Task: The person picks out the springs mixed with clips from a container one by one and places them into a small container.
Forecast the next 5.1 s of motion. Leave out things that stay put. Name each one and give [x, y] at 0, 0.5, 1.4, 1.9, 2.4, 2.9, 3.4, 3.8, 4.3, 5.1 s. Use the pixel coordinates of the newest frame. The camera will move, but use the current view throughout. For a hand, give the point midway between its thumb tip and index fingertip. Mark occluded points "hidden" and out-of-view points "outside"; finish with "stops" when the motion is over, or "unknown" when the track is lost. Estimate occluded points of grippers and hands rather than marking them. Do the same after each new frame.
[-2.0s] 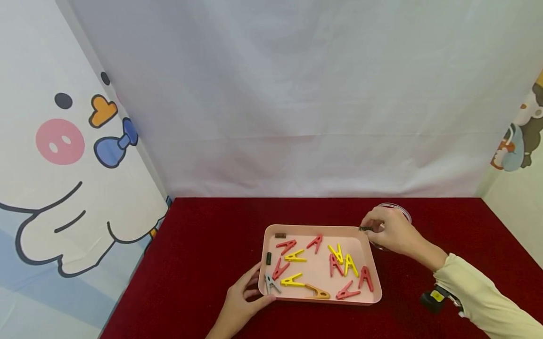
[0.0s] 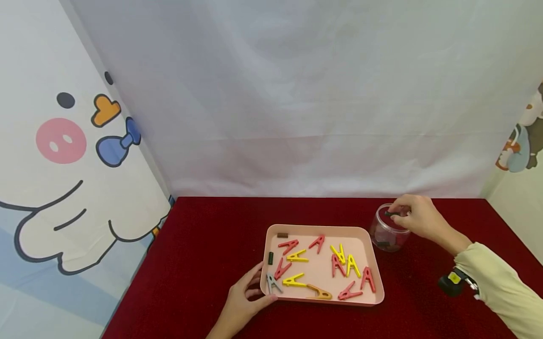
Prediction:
right hand: [381, 213] [380, 215] [370, 213] [355, 213] [344, 215] [331, 221] [319, 226] [308, 231] [297, 236] [280, 241]

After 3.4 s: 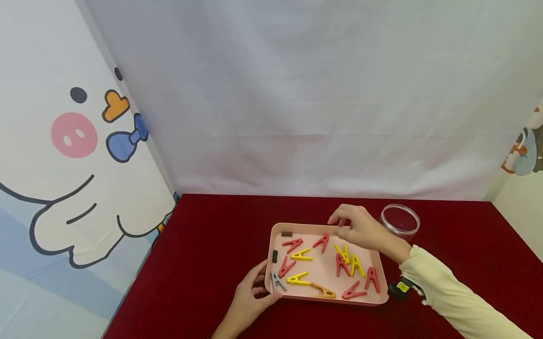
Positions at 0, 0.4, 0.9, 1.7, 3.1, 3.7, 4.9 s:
right hand: [324, 225] [313, 229] [301, 235] [285, 239] [271, 250] [272, 253] [279, 249]

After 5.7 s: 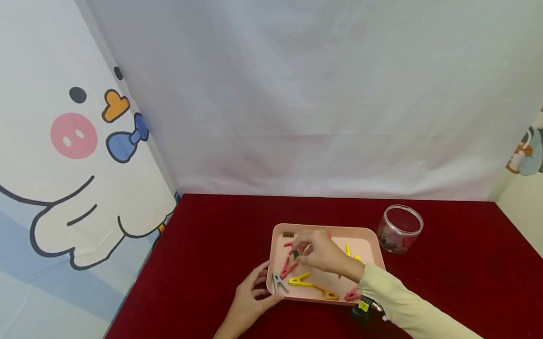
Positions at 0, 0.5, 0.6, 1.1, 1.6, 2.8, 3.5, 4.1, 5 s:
dark green coil spring: [295, 254] [303, 254] [305, 255] [311, 256] [319, 254] [341, 251] [349, 250] [360, 246] [371, 239]
right hand: [290, 250] [297, 252] [299, 252] [305, 252] [312, 251] [333, 247] [339, 246] [350, 245] [361, 239]

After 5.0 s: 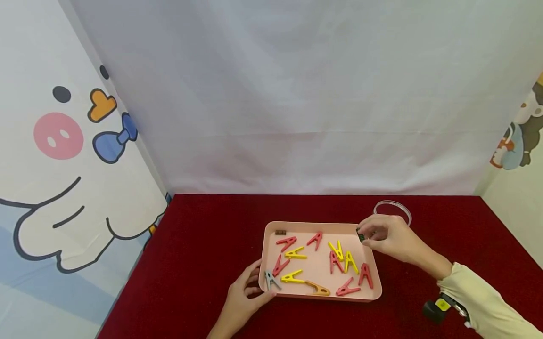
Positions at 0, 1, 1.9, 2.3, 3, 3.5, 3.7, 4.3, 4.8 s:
dark green coil spring: [361, 234] [373, 229] [385, 215] [392, 213] [391, 215] hidden hidden hidden hidden
right hand: [352, 235] [362, 225] [375, 215] [381, 212] [380, 213] [375, 211] [370, 210] [356, 210] [346, 214]

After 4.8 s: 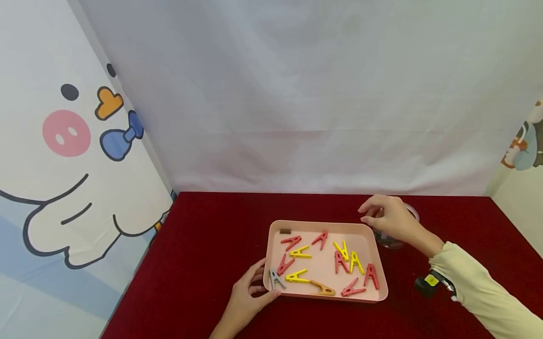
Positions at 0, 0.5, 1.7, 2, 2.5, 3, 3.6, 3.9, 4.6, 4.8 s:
right hand: [352, 214] [342, 217] [321, 222] [317, 222] [306, 222] [298, 226] [288, 228] [281, 232] [278, 235] [273, 233]

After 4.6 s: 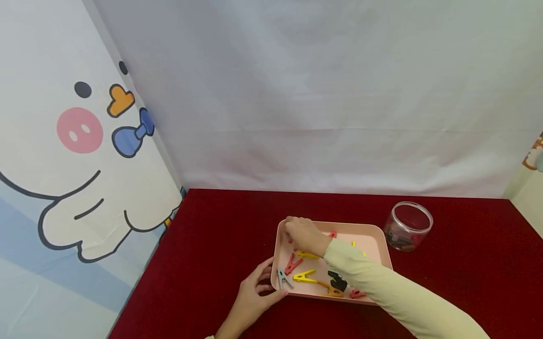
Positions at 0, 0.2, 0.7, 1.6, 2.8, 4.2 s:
brown coil spring: hidden hidden hidden [297, 229] [321, 230] [343, 232]
right hand: [286, 234] [281, 232] [279, 233] [291, 228] [310, 228] [329, 232]

